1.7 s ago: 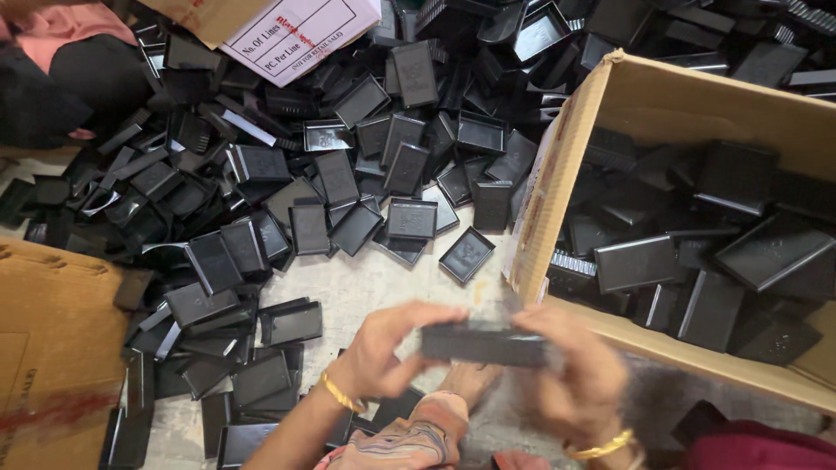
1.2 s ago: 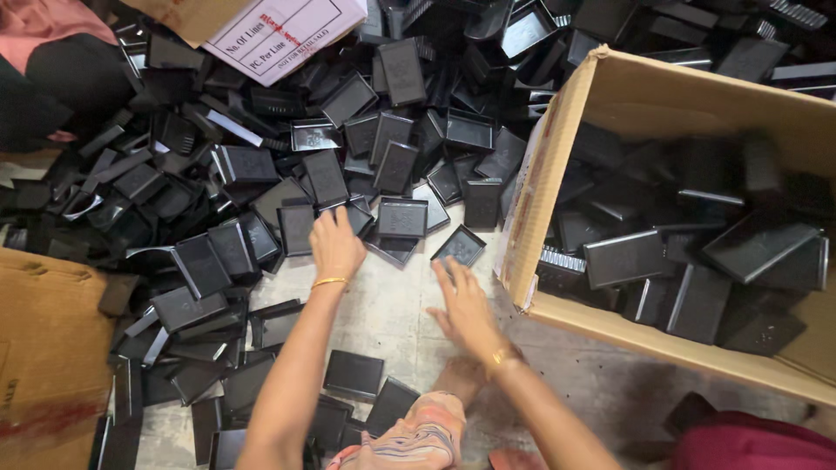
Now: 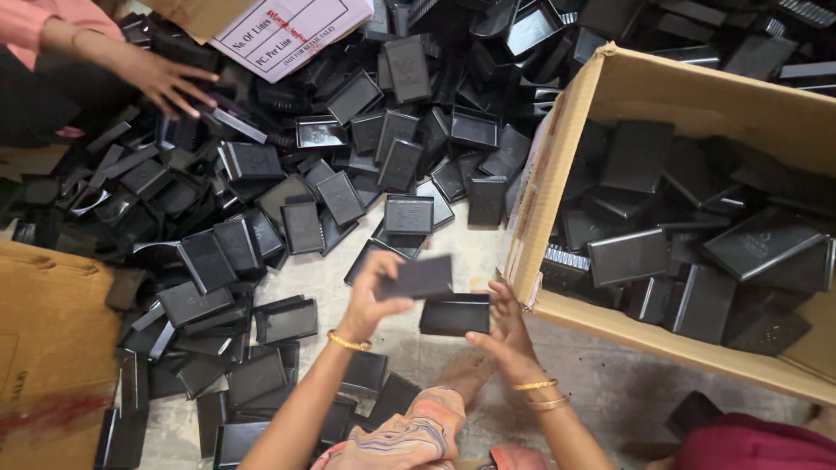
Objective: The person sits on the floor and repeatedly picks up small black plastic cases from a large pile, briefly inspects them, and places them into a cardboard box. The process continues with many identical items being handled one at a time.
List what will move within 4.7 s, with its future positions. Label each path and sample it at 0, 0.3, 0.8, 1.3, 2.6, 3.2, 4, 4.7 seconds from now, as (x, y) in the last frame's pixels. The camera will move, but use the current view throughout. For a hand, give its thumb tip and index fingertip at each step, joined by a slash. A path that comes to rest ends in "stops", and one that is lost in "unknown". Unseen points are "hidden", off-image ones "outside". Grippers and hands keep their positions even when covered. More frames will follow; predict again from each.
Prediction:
black plastic case tray: (455, 316) (443, 324) (443, 331) (713, 174) hidden hidden hidden hidden
black plastic case lid: (418, 277) (439, 313) (443, 322) (706, 165) hidden hidden hidden hidden
black plastic case lid: (368, 262) (368, 262) (368, 262) (378, 262) (431, 306) (448, 341) (472, 336) (733, 166)
black plastic case tray: (400, 242) (400, 242) (400, 242) (400, 242) (458, 303) (461, 337) (474, 352) (741, 182)
left hand: (413, 308)/(395, 277) (433, 350)/(441, 303) (423, 350)/(421, 304) (392, 280)/(368, 238) (429, 344)/(436, 303) (428, 382)/(444, 338) (465, 358)/(470, 313) (359, 385)/(382, 345)
right hand: (469, 339)/(491, 283) (460, 351)/(482, 279) (468, 349)/(478, 291) (541, 325)/(566, 303) (452, 339)/(471, 277) (470, 375)/(506, 290) (522, 362)/(528, 303) (429, 351)/(429, 320)

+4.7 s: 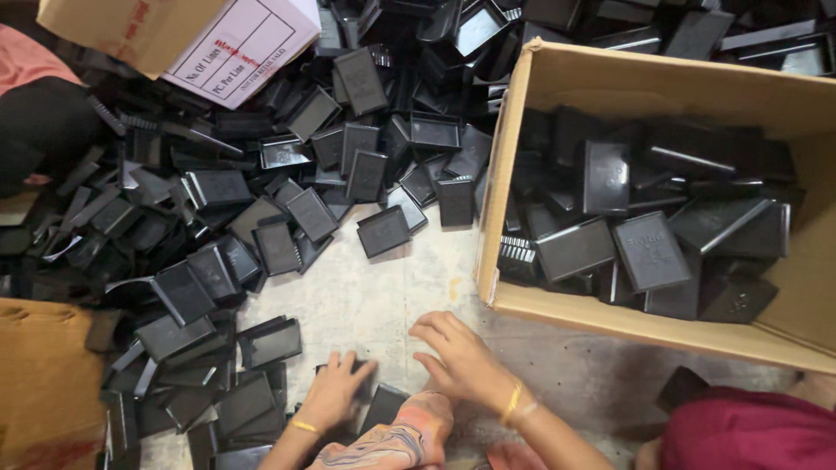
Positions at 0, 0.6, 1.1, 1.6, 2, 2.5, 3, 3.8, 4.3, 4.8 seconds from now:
black plastic case: (383, 231) (391, 227) (420, 301) (431, 315) (412, 317) (618, 141) hidden hidden hidden hidden
black plastic case tray: (350, 376) (451, 340) (506, 320) (506, 320) (506, 320) (506, 320) (461, 316) (442, 339) (448, 341) (503, 334)
black plastic case lid: (270, 343) (270, 343) (270, 343) (270, 343) (270, 343) (272, 338) (355, 285) (432, 336) (438, 338) (500, 326)
left hand: (356, 398)/(375, 356) (405, 249)/(388, 205) (426, 329)/(426, 271) (435, 355)/(437, 293) (387, 351)/(378, 308) (303, 346)/(301, 291) (362, 298)/(336, 276) (436, 382)/(447, 331) (436, 385)/(448, 327) (455, 348)/(452, 313)
right hand: (415, 357)/(412, 326) (459, 324)/(456, 301) (447, 324)/(466, 281) (450, 340)/(470, 281) (446, 336)/(454, 284) (544, 341)/(549, 313) (455, 343)/(475, 294) (445, 385)/(481, 281) (453, 390)/(494, 285) (527, 340)/(528, 267)

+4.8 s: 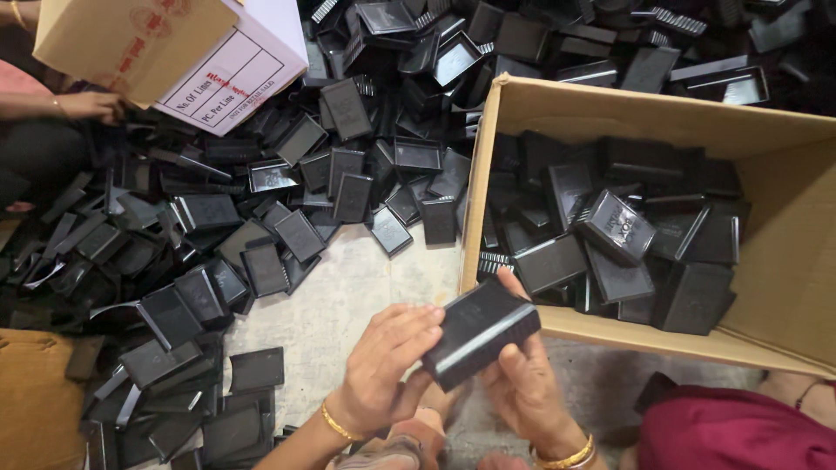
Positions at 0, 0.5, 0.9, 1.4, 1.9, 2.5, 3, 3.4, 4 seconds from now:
black plastic case tray: (483, 341) (538, 309) (594, 277) stops
black plastic case lid: (479, 332) (551, 305) (610, 283) stops
black plastic case tray: (389, 230) (389, 230) (389, 230) (406, 254) (432, 312) (418, 321) (416, 331) (455, 322) hidden
black plastic case lid: hidden hidden (315, 353) (411, 364) (410, 345) (390, 335) (415, 328) (461, 327) hidden
black plastic case half: hidden hidden hidden (341, 312) (318, 329) (318, 329) (318, 329) (318, 329) (311, 342)
black plastic case half: hidden hidden hidden (330, 301) (332, 300) (332, 300) (332, 300) (332, 300) (362, 325)
left hand: (441, 359)/(436, 324) (317, 304)/(291, 272) (336, 376)/(328, 343) (334, 320)/(339, 304) (409, 368)/(408, 321) (388, 378)/(370, 331) (408, 375)/(398, 323) (398, 362)/(383, 310) (372, 340)/(373, 290)
right hand: (509, 349)/(509, 280) (593, 284)/(645, 262) (399, 320)/(391, 275) (404, 292)/(402, 265) (425, 342)/(444, 290) (415, 367)/(432, 289) (435, 360)/(469, 282) (516, 319)/(502, 303) (419, 362)/(414, 335)

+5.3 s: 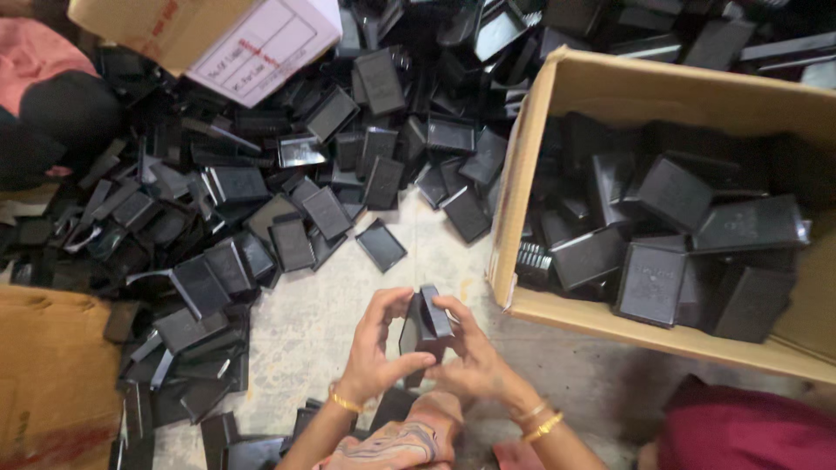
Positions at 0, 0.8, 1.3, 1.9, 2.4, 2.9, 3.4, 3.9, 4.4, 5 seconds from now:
black plastic case half: (415, 333) (590, 286) outside outside outside outside outside outside hidden hidden
black plastic case half: (435, 319) (588, 293) outside outside outside outside outside outside hidden hidden
black plastic case lid: (381, 245) (381, 245) (381, 245) (381, 245) (381, 245) (381, 241) (377, 261) (447, 294) (630, 244) (722, 242)
black plastic case tray: hidden hidden hidden (396, 291) (428, 275) (428, 275) (434, 283) (458, 300) (623, 250) (722, 251)
black plastic case half: hidden hidden hidden hidden (458, 323) (415, 216) hidden hidden hidden hidden
left hand: (430, 361)/(408, 294) (521, 312)/(535, 259) (476, 359)/(482, 349) (404, 296)/(392, 252) (457, 336)/(454, 307) (378, 264)/(400, 231) (389, 275)/(389, 236) (418, 334)/(433, 282) (568, 285)/(596, 203) (676, 322)/(707, 223)
right hand: (428, 378)/(435, 300) (626, 291)/(647, 262) (492, 354)/(483, 339) (471, 354)/(473, 330) (486, 344)/(479, 314) (498, 319)/(496, 298) (430, 292)/(393, 270) (454, 339)/(497, 245) (674, 254)/(678, 144) (747, 253)/(765, 161)

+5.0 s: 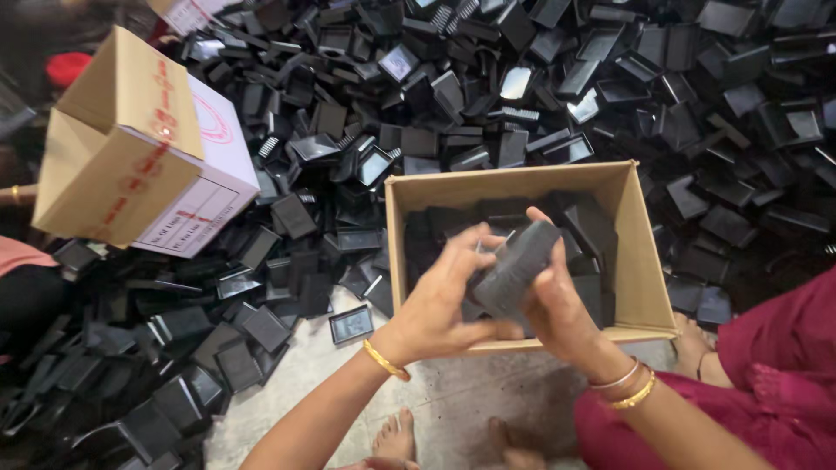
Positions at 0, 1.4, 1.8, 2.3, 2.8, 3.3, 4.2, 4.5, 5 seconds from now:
black plastic case lid: (512, 266) (495, 288) (513, 244) hidden hidden hidden hidden hidden hidden
black plastic case tray: (519, 272) (505, 296) (514, 249) hidden hidden hidden hidden hidden hidden
black plastic case tray: (350, 324) (350, 324) (363, 337) (372, 347) (499, 292) (543, 309) (546, 331) (512, 336) (477, 319)
black plastic case lid: hidden hidden hidden hidden hidden hidden (377, 317) (365, 363) (446, 330)
black plastic case lid: hidden hidden hidden hidden hidden hidden (361, 307) (327, 329) (327, 329)
left hand: (506, 325)/(491, 257) (485, 340)/(482, 289) (389, 283)/(381, 261) (378, 352)/(360, 312) (370, 269)/(376, 253) (366, 328)/(371, 303) (384, 334)/(374, 309) (375, 373)/(351, 355) (438, 366)/(436, 319)
right hand: (531, 269)/(531, 212) (509, 304)/(520, 249) (532, 265)/(554, 225) (504, 319)/(505, 280) (512, 292)/(508, 246) (563, 291)/(545, 262) (567, 319)/(552, 283) (537, 317)/(524, 287) (491, 345)/(489, 298)

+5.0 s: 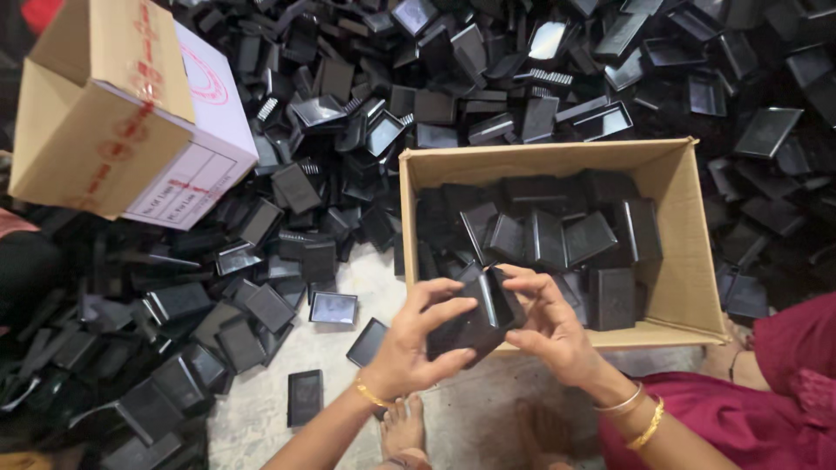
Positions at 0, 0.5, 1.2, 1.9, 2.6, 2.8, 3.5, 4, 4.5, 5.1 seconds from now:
black plastic case lid: (464, 320) (489, 300) hidden hidden hidden hidden hidden hidden hidden hidden
black plastic case lid: (333, 308) (333, 308) (333, 308) (329, 317) (371, 281) (446, 348) (485, 302) (478, 312) (486, 311) (615, 216)
left hand: (453, 357)/(452, 307) (475, 334)/(470, 294) (381, 349)/(369, 315) (346, 332)/(347, 306) (387, 303)/(383, 251) (451, 373)/(464, 299) (483, 338)/(463, 293) (480, 358)/(476, 311) (467, 335)/(459, 296) (393, 309)/(397, 289)
right hand: (511, 337)/(512, 286) (518, 317)/(523, 262) (522, 294)/(550, 235) (515, 315)/(514, 285) (477, 344)/(473, 284) (477, 374)/(466, 299) (525, 336)/(537, 278) (512, 350)/(527, 283) (512, 327)/(511, 277) (534, 297)/(556, 247)

